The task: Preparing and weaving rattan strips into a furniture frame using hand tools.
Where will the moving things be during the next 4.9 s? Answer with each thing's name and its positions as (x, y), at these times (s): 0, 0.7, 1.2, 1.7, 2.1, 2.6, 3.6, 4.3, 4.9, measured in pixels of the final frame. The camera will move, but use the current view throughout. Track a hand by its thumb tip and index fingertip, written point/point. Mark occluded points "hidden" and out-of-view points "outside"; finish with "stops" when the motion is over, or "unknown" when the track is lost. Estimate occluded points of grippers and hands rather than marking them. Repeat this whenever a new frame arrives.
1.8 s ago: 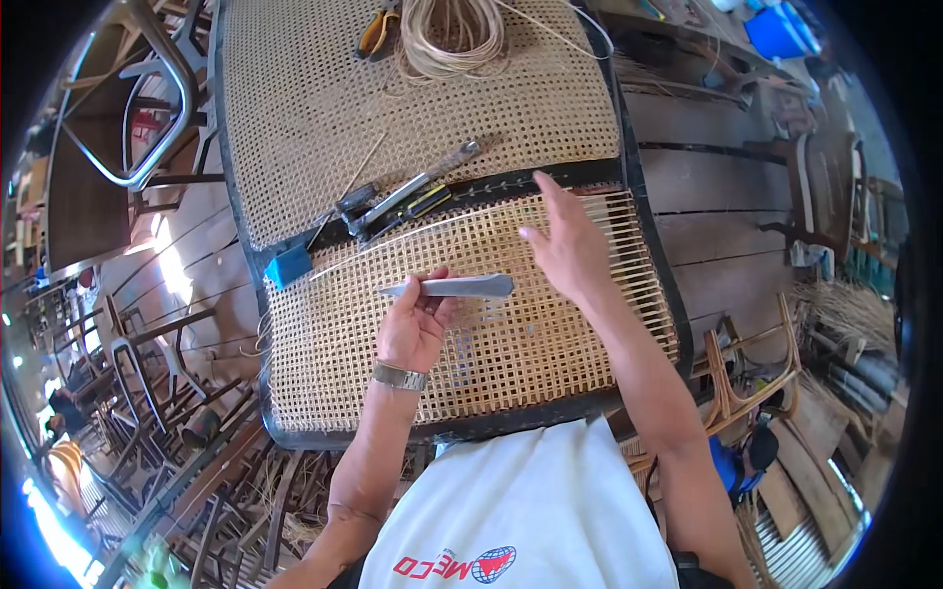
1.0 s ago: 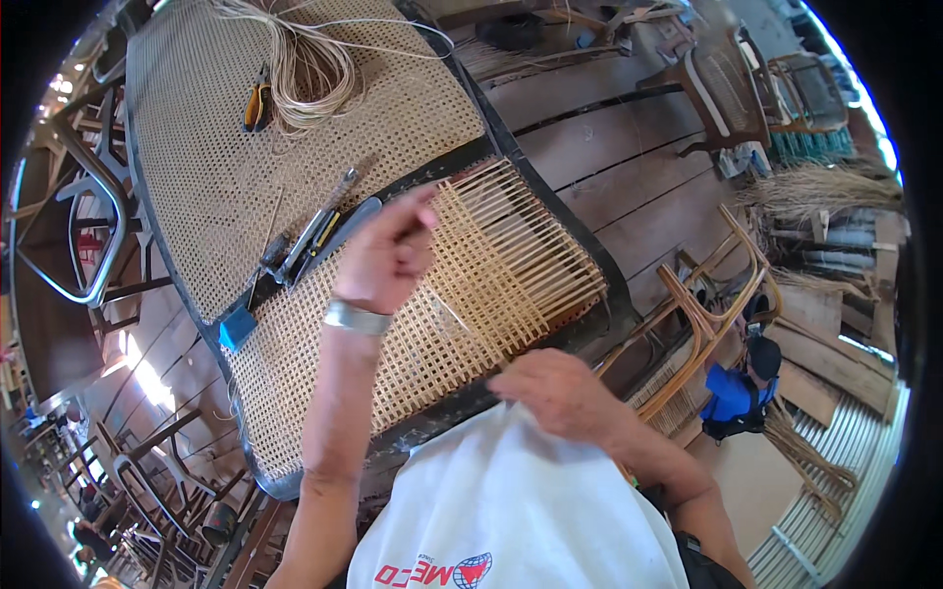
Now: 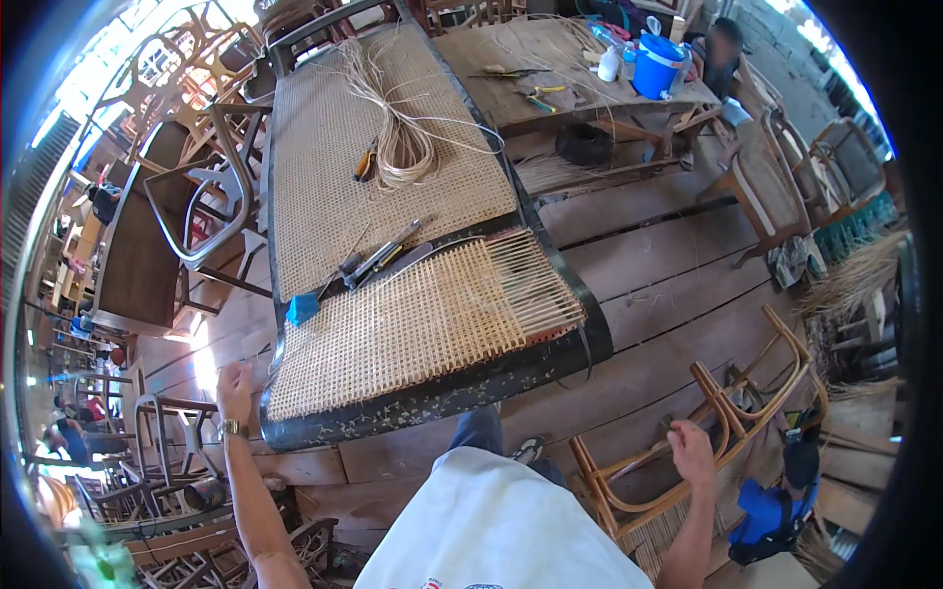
tied bundle of rattan strips: (398, 133) (398, 133) (377, 129) (390, 133) stops
left hand: (248, 367)/(241, 364) (424, 311)/(429, 309) (377, 244)/(384, 246) (389, 175)/(398, 177) (403, 170)/(405, 173) (407, 173)/(409, 180) (388, 173)/(374, 164) (399, 173)/(400, 181) (396, 160)/(386, 151)
right hand: (671, 437)/(673, 428) (403, 187)/(409, 162) (407, 157)/(403, 151) (421, 161)/(417, 159) (423, 163)/(419, 160) (416, 165)/(414, 159) (413, 167)/(410, 165) (419, 162)/(415, 161) (425, 155)/(423, 153)

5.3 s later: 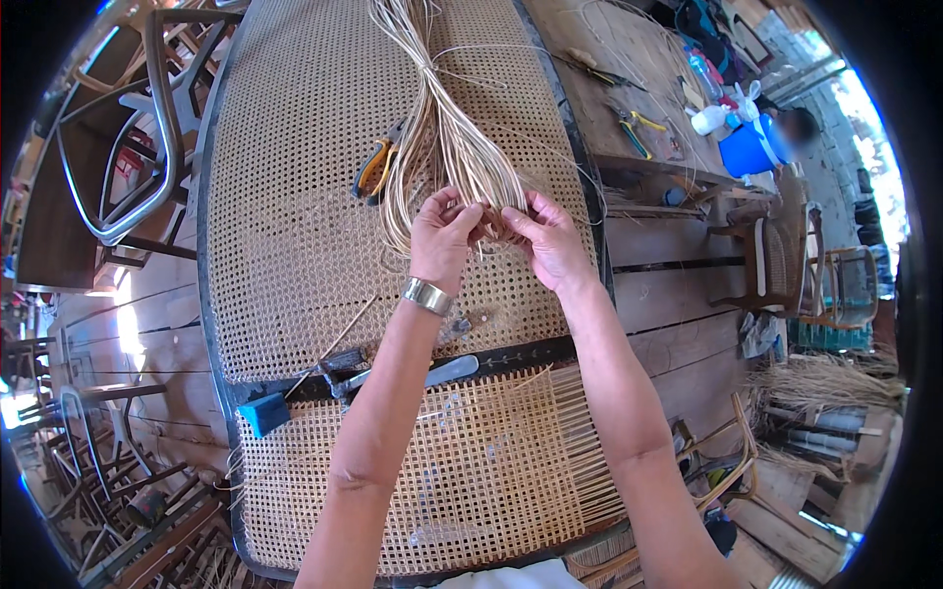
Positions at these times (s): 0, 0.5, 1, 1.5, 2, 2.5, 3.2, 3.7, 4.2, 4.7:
long rattan strip: hidden hidden hidden hidden (462, 217) (465, 374) (446, 539) (618, 572) (601, 574) (546, 578)
left hand: (476, 205)/(461, 191) (470, 213)/(458, 196) (489, 216)/(460, 194) (484, 222)/(471, 210) (477, 241)/(478, 243) (483, 430)/(492, 435) outside outside outside/(460, 588) (348, 588)/outside
right hand: (510, 211)/(504, 192) (510, 212)/(505, 198) (514, 211)/(509, 197) (513, 214)/(507, 200) (510, 211)/(505, 195) (509, 252)/(528, 254) (597, 331)/(591, 332) (779, 421)/(780, 406) (692, 546)/(693, 542) (701, 509)/(707, 508)

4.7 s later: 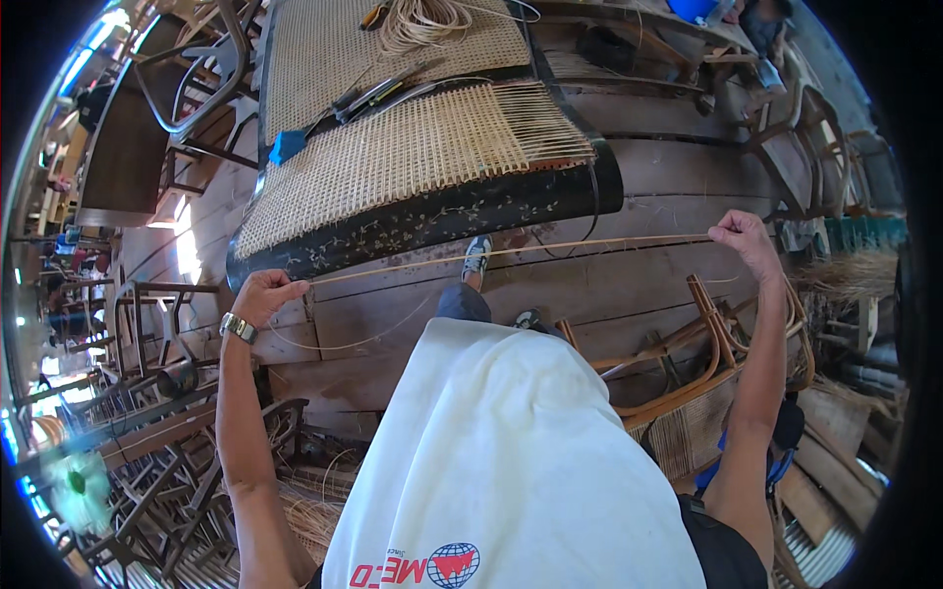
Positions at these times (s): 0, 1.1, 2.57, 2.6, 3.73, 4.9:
blue sponge: (287, 146) (287, 146) (287, 146) (287, 146) (389, 67) (720, 173)
long rattan strip: (508, 250) (501, 195) (326, 210) (319, 208) (345, 47) (588, 150)
left hand: (306, 283)/(287, 297) (441, 199)/(436, 198) (263, 186)/(277, 186) (265, 182)/(277, 181) (365, 88)/(367, 89) (494, 5)/outside
right hand: (714, 232)/(723, 237) (525, 143)/(520, 109) (271, 183)/(266, 181) (271, 180)/(267, 179) (372, 71)/(397, 54) (719, 185)/(721, 169)

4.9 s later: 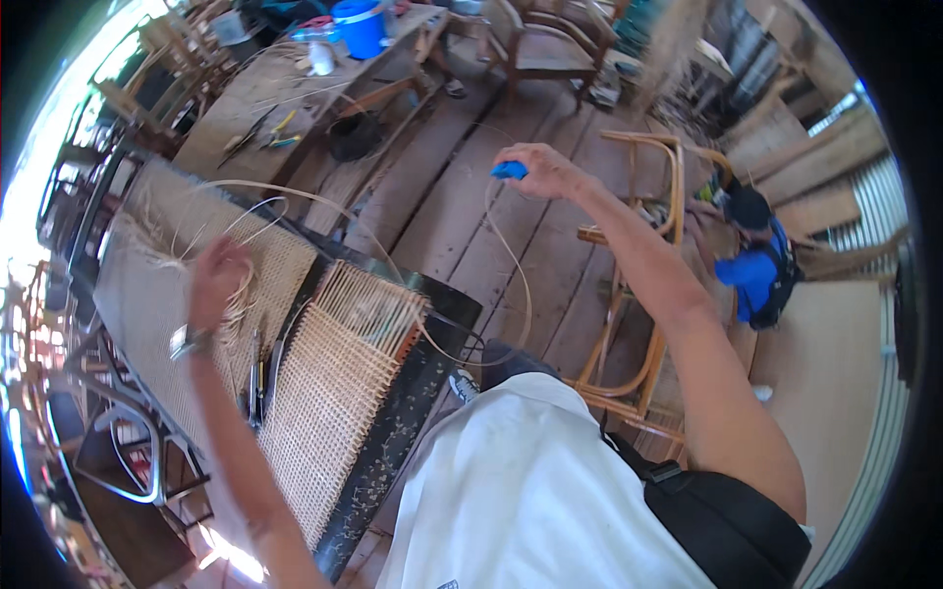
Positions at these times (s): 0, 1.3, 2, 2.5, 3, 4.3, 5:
blue sponge: (510, 171) (505, 77) (457, 134) (522, 69) (340, 187) (215, 294) (215, 294)
long rattan strip: (413, 294) hidden (360, 128) hidden hidden (430, 186) (430, 57)
left hand: (242, 265)/(235, 233) (198, 350)/(206, 363) (154, 137)/(184, 128) unknown
right hand: (518, 182)/(507, 168) (498, 71)/(484, 84) (464, 143)/(455, 139) (512, 98)/(503, 89) (348, 197)/(327, 197) (446, 121)/(442, 122) (482, 30)/(483, 35)

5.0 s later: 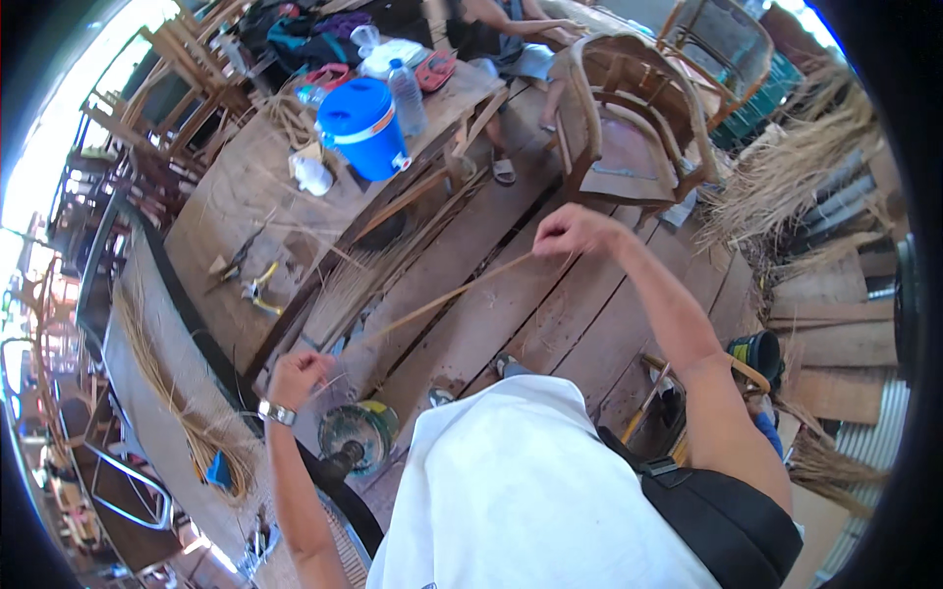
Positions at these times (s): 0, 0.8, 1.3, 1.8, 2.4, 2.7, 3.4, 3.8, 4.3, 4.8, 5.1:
flat steel knife: (280, 523) (280, 523) (280, 523) (280, 523) (280, 523) (280, 523) (280, 523) (266, 470) (253, 394) (272, 294) (242, 309)
long rattan strip: (442, 300) (447, 291) (444, 347) (282, 232) (278, 230) (283, 220) (273, 219) (269, 228) (263, 241) (274, 234) (274, 245)
left hand: (330, 359)/(331, 368) (346, 364)/(342, 380) (302, 394)/(301, 400) (96, 234)/(85, 236) (282, 348)/(286, 349) (265, 439)/(274, 437) (302, 544)/(311, 553) (330, 558)/(340, 562) (253, 376)/(260, 373) (272, 293)/(259, 292) (250, 299)/(241, 301)
right hand: (538, 256)/(539, 254) (544, 224)/(546, 227) (625, 267)/(626, 262) (478, 271)/(479, 270) (308, 236)/(314, 237) (318, 208)/(320, 211) (307, 206)/(312, 205) (303, 228)/(308, 226) (291, 255)/(296, 258) (297, 254)/(301, 258) (295, 265)/(299, 269)

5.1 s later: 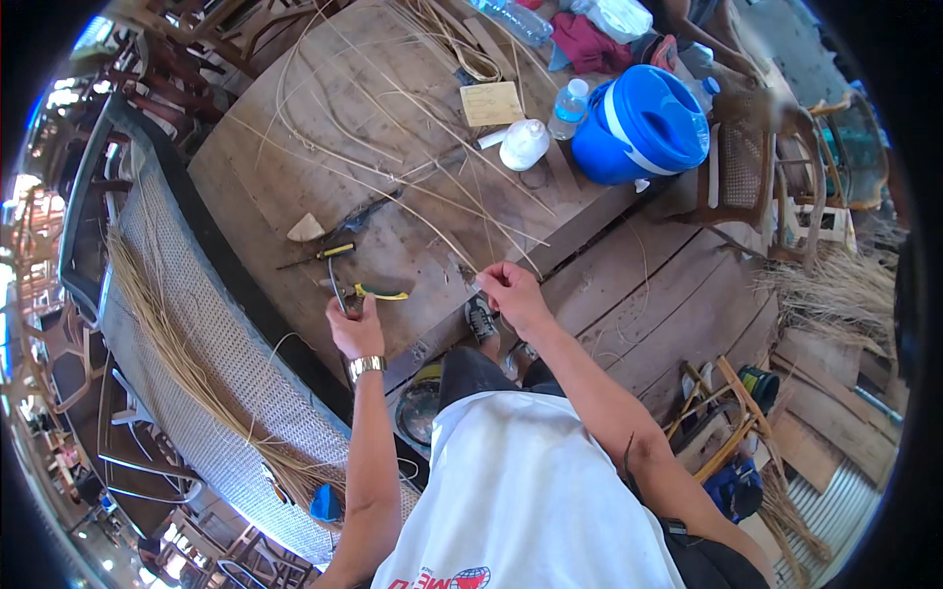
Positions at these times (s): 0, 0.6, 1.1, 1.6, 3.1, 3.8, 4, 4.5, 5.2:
flat steel knife: (339, 292) (377, 205) (408, 217) (402, 214) (444, 279) (432, 270) stops
long rattan strip: (435, 231) (480, 283) (442, 247) (450, 262) (462, 270) (468, 284) (487, 306) (457, 266) (455, 262)
left hand: (371, 295)/(350, 292) (413, 219)/(410, 225) (439, 236)/(438, 240) (426, 228)/(425, 231) (430, 286)/(428, 284) (428, 273)/(427, 269) stops
right hand: (478, 278)/(481, 282) (550, 341)/(549, 338) (459, 267)/(466, 257) (476, 291)/(480, 290) (475, 292)/(479, 294) (497, 322)/(502, 324) (538, 378)/(544, 377) (471, 287)/(487, 285) (477, 283)/(484, 288)

